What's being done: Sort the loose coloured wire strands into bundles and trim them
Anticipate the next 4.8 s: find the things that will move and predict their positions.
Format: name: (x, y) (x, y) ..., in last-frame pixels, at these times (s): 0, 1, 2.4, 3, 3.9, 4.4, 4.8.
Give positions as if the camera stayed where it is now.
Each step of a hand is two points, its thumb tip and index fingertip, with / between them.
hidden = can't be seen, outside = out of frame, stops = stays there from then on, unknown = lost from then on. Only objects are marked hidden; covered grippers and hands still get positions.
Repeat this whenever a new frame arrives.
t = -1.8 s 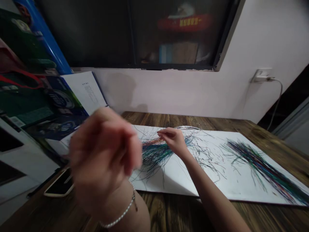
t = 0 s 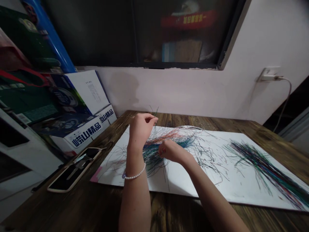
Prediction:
bundle of green wire strands: (155, 122) (173, 126) (171, 123) (166, 120) (155, 111) (124, 107) (126, 105)
left hand: (157, 118)/(157, 122) (174, 126)/(175, 131) (173, 122)/(174, 122) (169, 115)/(169, 118) (158, 108)/(159, 110) (121, 103)/(123, 101) (123, 100)/(125, 99)
right hand: (164, 156)/(161, 159) (175, 124)/(177, 125) (171, 128)/(171, 129) (170, 129)/(172, 130) (177, 138)/(176, 140) (175, 141)/(173, 142) (165, 161)/(159, 161)

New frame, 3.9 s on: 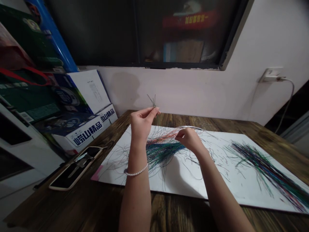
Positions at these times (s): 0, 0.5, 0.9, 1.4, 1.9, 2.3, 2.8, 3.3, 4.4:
bundle of green wire strands: (155, 111) (125, 106) (127, 104) (130, 104) (126, 104) (123, 106) (159, 117) (180, 122) (177, 117)
left hand: (159, 108)/(160, 110) (122, 102)/(124, 100) (124, 99)/(127, 98) (129, 100)/(131, 98) (123, 100)/(125, 99) (121, 101)/(123, 99) (162, 114)/(161, 114) (179, 123)/(182, 122) (179, 117)/(179, 114)
right hand: (177, 138)/(177, 140) (176, 141)/(174, 142) (165, 161)/(160, 161) (157, 168)/(150, 166) (152, 170)/(147, 170) (155, 158)/(151, 161) (177, 122)/(176, 125) (184, 119)/(184, 121) (185, 116)/(181, 113)

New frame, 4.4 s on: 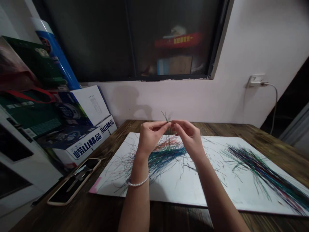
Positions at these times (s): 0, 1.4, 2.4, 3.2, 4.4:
bundle of green wire strands: (169, 126) (73, 130) (68, 139) (163, 125) (155, 130)
left hand: (171, 126)/(171, 123) (76, 116)/(93, 106) (34, 136)/(54, 138) (159, 119)/(160, 117) (145, 116)/(146, 116)
right hand: (175, 126)/(172, 122) (136, 165)/(135, 159) (223, 121)/(221, 116) (172, 135)/(166, 143) (171, 143)/(161, 145)

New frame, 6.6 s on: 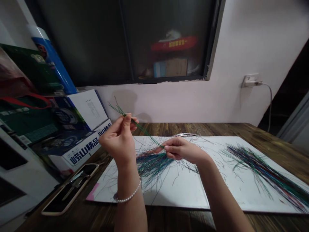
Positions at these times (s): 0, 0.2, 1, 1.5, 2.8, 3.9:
bundle of green wire strands: (142, 130) (138, 127) (134, 132) (127, 134) (175, 138) (181, 139)
left hand: (131, 114)/(132, 115) (125, 115)/(126, 114) (117, 117)/(120, 116) (103, 119)/(104, 118) (179, 131)/(179, 138) (185, 137)/(186, 138)
right hand: (163, 148)/(156, 153) (160, 143)/(157, 150) (163, 155)/(159, 156) (165, 161)/(160, 157) (185, 134)/(177, 113) (190, 134)/(183, 111)

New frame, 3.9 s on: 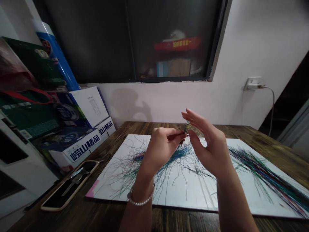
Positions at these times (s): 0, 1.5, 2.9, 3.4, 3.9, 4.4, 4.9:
bundle of green wire strands: (183, 139) (182, 139) (182, 140) (180, 140) (182, 140) (187, 148) (195, 164)
left hand: (187, 137)/(189, 138) (187, 134)/(188, 135) (186, 132)/(186, 134) (185, 131)/(184, 132) (189, 133)/(190, 133) (199, 140)/(199, 144) (201, 161)/(207, 166)
right hand: (193, 134)/(187, 110) (193, 134)/(182, 117) (191, 135)/(184, 114) (192, 136)/(185, 112) (191, 133)/(191, 106) (192, 135)/(189, 135) (209, 153)/(208, 149)

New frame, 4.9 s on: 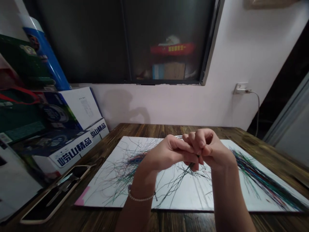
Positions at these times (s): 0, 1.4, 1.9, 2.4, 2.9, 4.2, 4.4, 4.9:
bundle of green wire strands: (191, 165) (175, 134) (175, 135) (173, 134) (171, 133) (170, 138) stops
left hand: (197, 161)/(202, 167) (188, 133)/(194, 134) (188, 130)/(194, 128) (186, 129)/(191, 126) (185, 127)/(189, 124) (187, 130)/(193, 128) (187, 131)/(194, 129) (186, 130)/(191, 137)
right hand: (204, 153)/(203, 150) (189, 131)/(195, 125) (189, 131)/(192, 126) (189, 131)/(188, 123) (188, 137)/(184, 122) (191, 139)/(188, 129) (192, 139)/(189, 129) (209, 132)/(201, 116)

